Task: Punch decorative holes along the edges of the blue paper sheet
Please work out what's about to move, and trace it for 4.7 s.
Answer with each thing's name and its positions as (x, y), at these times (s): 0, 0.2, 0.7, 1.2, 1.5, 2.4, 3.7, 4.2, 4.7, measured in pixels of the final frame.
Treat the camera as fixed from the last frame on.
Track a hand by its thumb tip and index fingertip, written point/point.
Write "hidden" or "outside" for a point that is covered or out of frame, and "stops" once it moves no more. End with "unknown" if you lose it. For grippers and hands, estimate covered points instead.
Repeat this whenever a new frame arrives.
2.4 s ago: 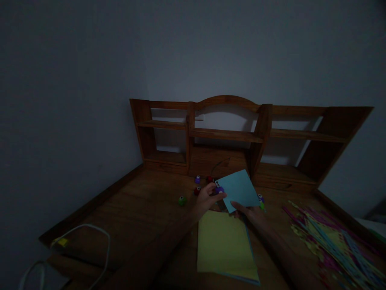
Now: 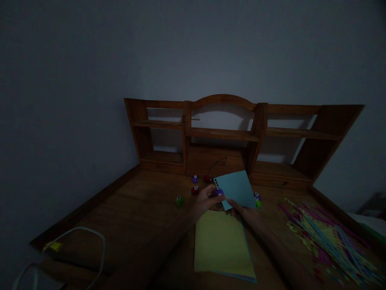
blue paper sheet: (235, 189) (235, 189) (235, 190) (234, 191) (234, 192) (235, 192) hidden (238, 190) (244, 188)
red craft punch: hidden hidden hidden hidden hidden hidden (201, 203) (202, 197) (203, 191)
left hand: (226, 198)/(222, 191) (225, 196)/(222, 190) (225, 195)/(222, 189) (225, 195)/(221, 190) (224, 194)/(221, 190) (225, 194)/(221, 190) (202, 178)/(203, 181) (204, 179)/(206, 183) (204, 184)/(198, 189)

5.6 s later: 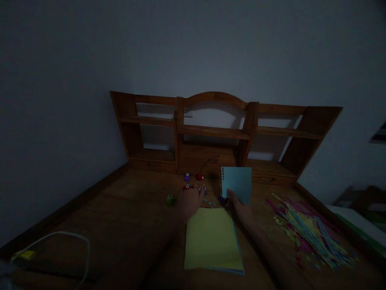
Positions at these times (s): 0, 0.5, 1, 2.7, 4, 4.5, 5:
blue paper sheet: (236, 184) (237, 185) (237, 184) (248, 182) (260, 182) (260, 182) (264, 182)
purple craft punch: (200, 191) (199, 193) (200, 194) (202, 183) (173, 192) stops
left hand: (204, 188)/(198, 189) (202, 189)/(196, 193) (204, 190)/(197, 194) (207, 184)/(205, 182) (182, 182)/(181, 181) (192, 182)/(191, 182) (232, 199)/(233, 191)
right hand: (230, 190)/(231, 202) (231, 190)/(232, 202) (230, 191)/(232, 201) (238, 188)/(238, 200) (249, 187)/(250, 189) (250, 186)/(251, 188) (252, 186)/(251, 191)

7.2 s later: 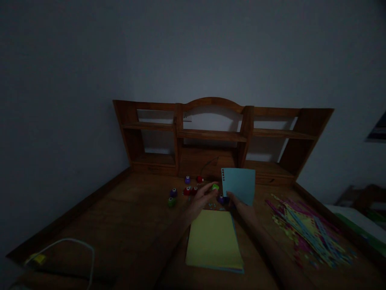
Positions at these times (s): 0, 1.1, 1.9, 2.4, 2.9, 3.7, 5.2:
blue paper sheet: (239, 185) (232, 187) stops

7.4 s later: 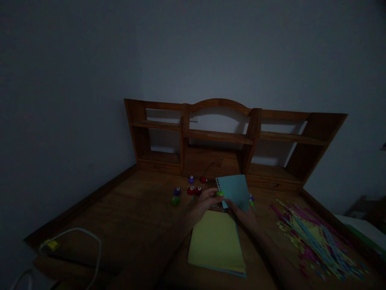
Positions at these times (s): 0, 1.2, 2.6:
green craft punch: (220, 194) (220, 192) (206, 192)
left hand: (226, 198)/(225, 193) (225, 198)/(221, 191) (216, 189)/(216, 189)

